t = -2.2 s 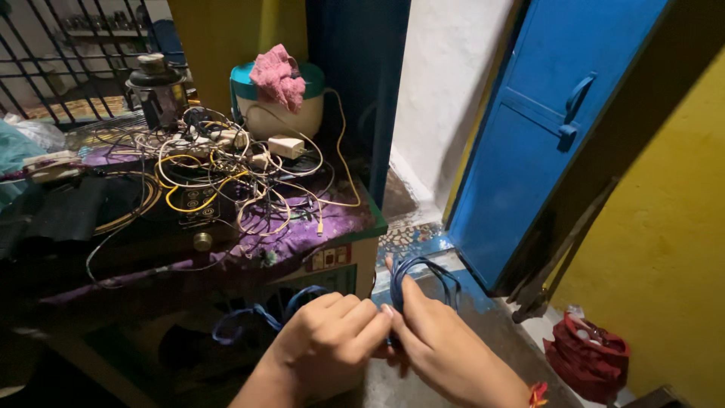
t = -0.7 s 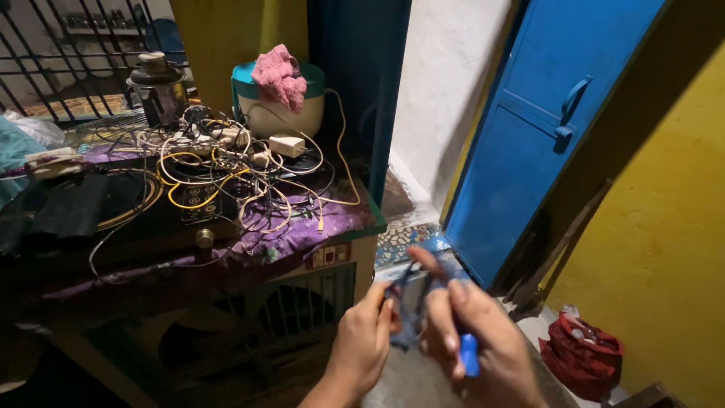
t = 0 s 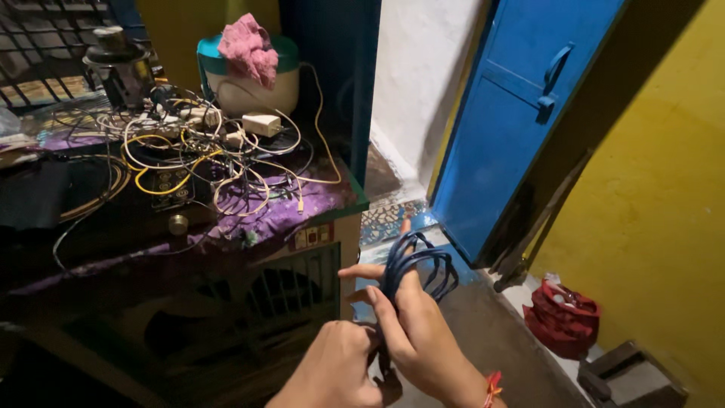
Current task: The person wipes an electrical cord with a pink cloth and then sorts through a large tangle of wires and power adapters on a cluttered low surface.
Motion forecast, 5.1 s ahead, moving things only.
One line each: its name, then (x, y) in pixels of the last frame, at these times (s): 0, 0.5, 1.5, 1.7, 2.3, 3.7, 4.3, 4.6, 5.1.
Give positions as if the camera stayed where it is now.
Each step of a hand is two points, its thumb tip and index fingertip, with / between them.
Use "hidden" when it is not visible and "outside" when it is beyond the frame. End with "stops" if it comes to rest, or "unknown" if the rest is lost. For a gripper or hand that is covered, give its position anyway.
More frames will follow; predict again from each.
blue electrical cord with plug: (413, 263) (420, 261) (411, 309) (437, 281) (467, 265) (466, 265) (378, 318) (384, 319) (386, 330)
left hand: (386, 379)/(381, 365) (371, 362)/(368, 340) (349, 291)/(360, 345) (381, 316)/(375, 300) (368, 311)/(370, 323) (314, 278)/(313, 300) (297, 269)/(303, 239) (357, 345)/(381, 278) (368, 327)/(365, 310)
right hand: (374, 292)/(365, 274) (387, 293)/(382, 279) (384, 343)/(381, 341) (398, 302)/(393, 301) (428, 262)/(425, 257) (429, 286)/(439, 291) (374, 329)/(348, 321) (394, 306)/(391, 321) (383, 326)/(381, 334)

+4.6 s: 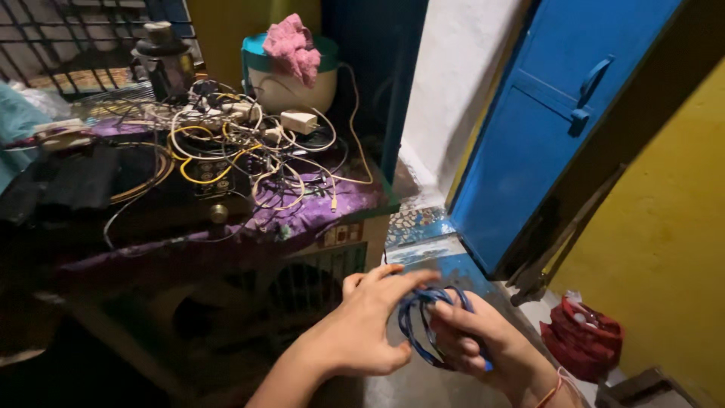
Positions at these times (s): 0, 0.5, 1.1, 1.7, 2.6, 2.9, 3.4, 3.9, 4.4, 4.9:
blue electrical cord with plug: (428, 317) (429, 329) (434, 306) (429, 338) (540, 308) (549, 298) (551, 285) (534, 295) (543, 306) (515, 307)
left hand: (400, 342)/(425, 277) (411, 325)/(406, 308) (398, 308)/(410, 286) (417, 336)/(410, 292) (455, 266)/(445, 269) (472, 254)/(470, 259) (445, 239)/(437, 251) (495, 273)/(506, 236) (495, 276)/(480, 273) (483, 274)/(475, 274)
right hand: (439, 306)/(435, 320) (427, 324)/(423, 333) (447, 292)/(441, 316) (445, 279)/(453, 317) (575, 267)/(586, 306) (586, 258)/(587, 299) (605, 247)/(603, 281) (559, 262)/(560, 308) (584, 270)/(588, 314) (572, 276)/(567, 317)

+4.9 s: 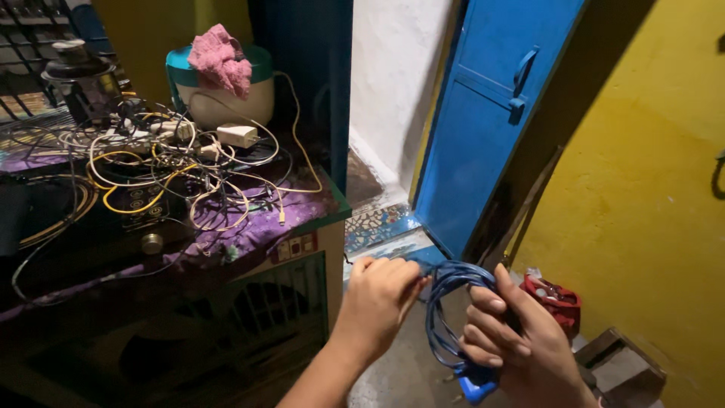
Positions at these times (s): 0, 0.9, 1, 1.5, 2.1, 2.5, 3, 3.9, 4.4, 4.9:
blue electrical cord with plug: (455, 308) (485, 290) (468, 301) (455, 348) (450, 281) (444, 213) (401, 123) (320, 133) (316, 132) (286, 123)
left hand: (423, 279)/(416, 280) (433, 344)/(429, 345) (436, 345)/(420, 344) (415, 330)/(389, 325) (387, 268)/(396, 258) (393, 220)/(386, 214) (374, 198)/(375, 194) (341, 195)/(340, 188) (324, 149)/(316, 140) (292, 146)/(285, 133)
right hand: (504, 271)/(502, 312) (472, 281)/(455, 272) (451, 302)/(438, 293) (432, 348)/(445, 375) (489, 251)/(460, 255) (482, 184)/(441, 176) (416, 78)/(390, 72) (319, 104)/(314, 108) (321, 109)/(323, 125) (298, 100)/(298, 110)

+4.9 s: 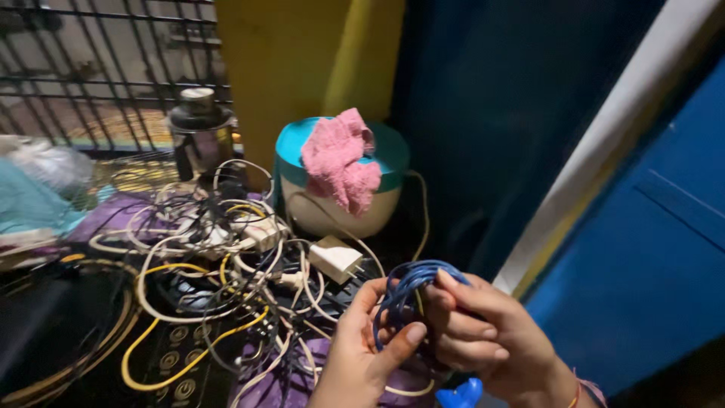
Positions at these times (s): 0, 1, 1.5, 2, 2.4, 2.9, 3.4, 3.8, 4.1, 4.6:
blue electrical cord with plug: (417, 297) (375, 360) (368, 305) (418, 296) (368, 305) (362, 345) (351, 347) (364, 341) (378, 334) (393, 335)
left hand: (416, 332)/(405, 287) (362, 364)/(374, 358) (313, 282)/(334, 310) (371, 264)/(385, 295) (325, 284)/(334, 310) (338, 316)/(337, 340) (317, 316)/(318, 346) (341, 312)/(339, 337) (348, 306)/(355, 336) (375, 317)/(390, 339)
right hand: (448, 276)/(447, 307) (379, 345)/(375, 349) (405, 373)/(381, 345) (478, 375)/(464, 374) (430, 337)/(426, 323) (417, 344)/(414, 327) (417, 349)/(408, 325) (414, 314)/(418, 290) (417, 327)/(394, 328) (402, 368)/(387, 346)

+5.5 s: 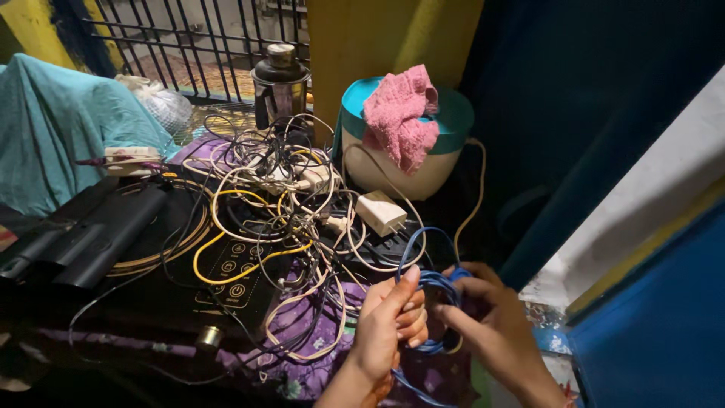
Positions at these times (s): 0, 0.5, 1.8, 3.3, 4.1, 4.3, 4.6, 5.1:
blue electrical cord with plug: (433, 304) (406, 295) (435, 311) (440, 303) (431, 306) (432, 308) (436, 327) (420, 335)
left hand: (411, 270)/(404, 308) (385, 260)/(388, 295) (422, 273)/(424, 303) (445, 332)/(435, 288) (422, 296)/(425, 300) (418, 300)/(423, 303) (423, 309)/(425, 313) (416, 304)/(415, 324)
right hand: (441, 310)/(444, 303) (494, 307)/(505, 275) (441, 332)/(426, 294) (457, 321)/(439, 291) (440, 311)/(424, 291) (466, 279)/(438, 283) (492, 258)/(478, 251) (523, 244)/(519, 227)

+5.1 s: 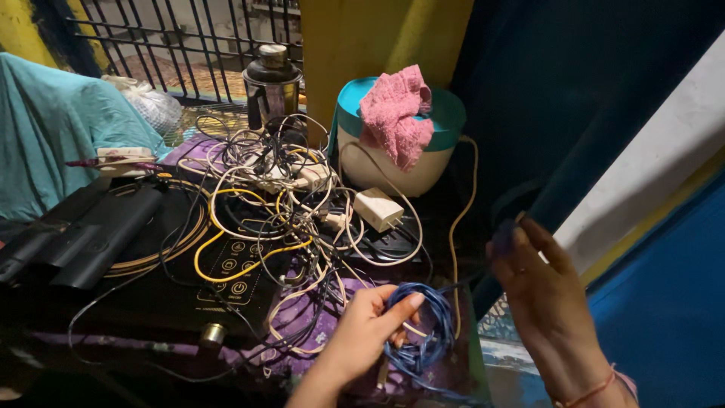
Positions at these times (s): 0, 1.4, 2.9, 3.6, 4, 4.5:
blue electrical cord with plug: (421, 326) (434, 288) (434, 293) (434, 294) (429, 295) (441, 301)
left hand: (417, 297)/(416, 316) (430, 284)/(422, 266) (423, 290)/(433, 251) (418, 301)/(411, 283) (423, 286)/(422, 284) (438, 297)/(440, 288)
right hand: (521, 236)/(517, 220) (447, 298)/(467, 287) (440, 289)/(425, 288) (431, 307)/(435, 279) (446, 286)/(428, 276) (451, 281)/(431, 269)

